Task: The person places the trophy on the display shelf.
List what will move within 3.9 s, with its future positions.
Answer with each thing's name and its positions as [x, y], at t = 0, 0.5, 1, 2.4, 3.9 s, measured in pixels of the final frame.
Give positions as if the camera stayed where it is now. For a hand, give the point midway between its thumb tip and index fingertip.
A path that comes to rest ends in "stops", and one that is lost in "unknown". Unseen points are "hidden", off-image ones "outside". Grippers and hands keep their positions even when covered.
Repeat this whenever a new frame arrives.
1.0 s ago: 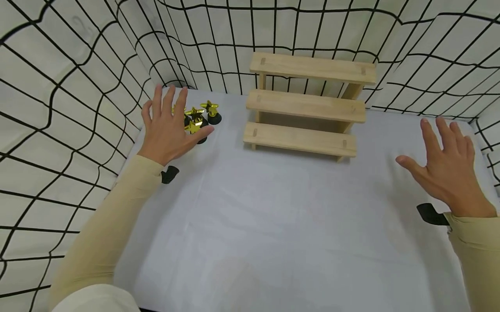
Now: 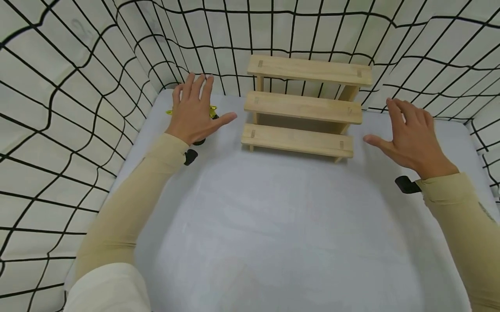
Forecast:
three-tier wooden display shelf: [303, 108] [303, 108] [303, 108] [303, 110] [301, 131]
left hand: [214, 96] [230, 95] [241, 95] [254, 108] [248, 129]
right hand: [364, 119] [356, 113] [342, 112] [332, 119] [332, 141]

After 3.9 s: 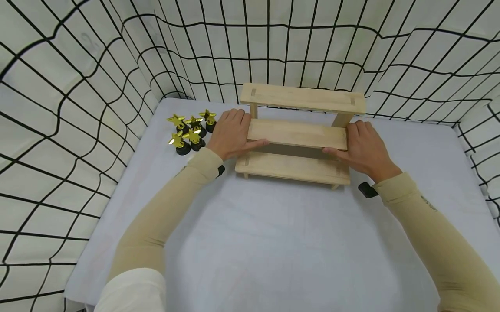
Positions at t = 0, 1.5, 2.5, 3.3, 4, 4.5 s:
three-tier wooden display shelf: [297, 135] [294, 153] stops
gold star trophy with black base: [180, 144] [180, 144] [180, 144] [180, 144] [180, 142] [170, 142]
left hand: [247, 133] [240, 149] [190, 134] [171, 141] [173, 143] [163, 140]
right hand: [327, 144] [328, 163] stops

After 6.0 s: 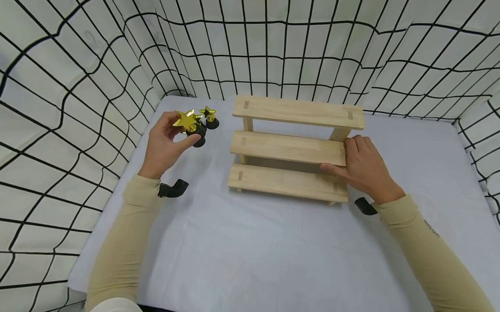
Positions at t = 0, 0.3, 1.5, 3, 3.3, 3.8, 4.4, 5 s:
gold star trophy with black base: [191, 126] [201, 129] [237, 148] [289, 172] [296, 178] [315, 191] [321, 187] [324, 185]
left hand: [185, 127] [195, 132] [229, 150] [281, 174] [289, 180] [307, 192] [314, 189] [316, 186]

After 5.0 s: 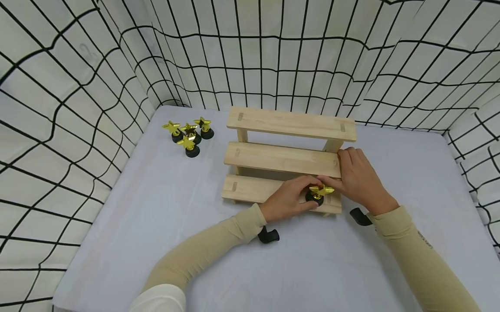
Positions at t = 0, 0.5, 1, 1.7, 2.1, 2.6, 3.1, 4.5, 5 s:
left hand: [310, 196] [310, 195] [296, 197] [271, 189] [239, 158] [199, 137] [178, 134] [181, 146] [181, 146]

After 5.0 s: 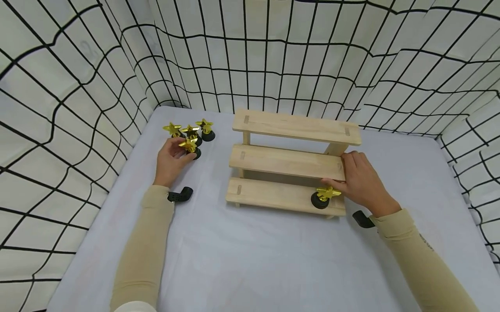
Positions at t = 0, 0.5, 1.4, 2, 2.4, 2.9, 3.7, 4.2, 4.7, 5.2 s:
gold star trophy with black base: [191, 149] [192, 148] [195, 148] [198, 146] [202, 146] [207, 150] [221, 164] [224, 172] [234, 180] [246, 187]
left hand: [182, 148] [183, 148] [187, 147] [190, 145] [193, 146] [197, 150] [211, 165] [214, 173] [225, 181] [236, 187]

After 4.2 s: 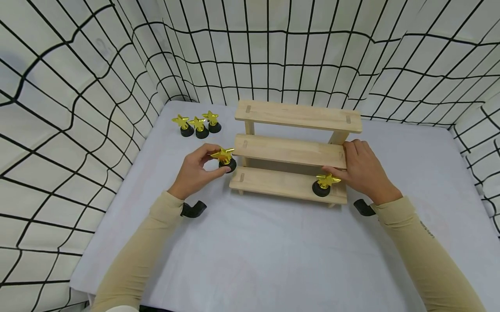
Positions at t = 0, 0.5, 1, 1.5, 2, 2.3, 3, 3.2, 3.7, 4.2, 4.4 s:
gold star trophy with black base: [226, 160] [235, 168] [247, 175] [253, 175] stops
left hand: [217, 162] [228, 170] [238, 175] [244, 176] [246, 176] [244, 175] [215, 148] [202, 133] [187, 117] stops

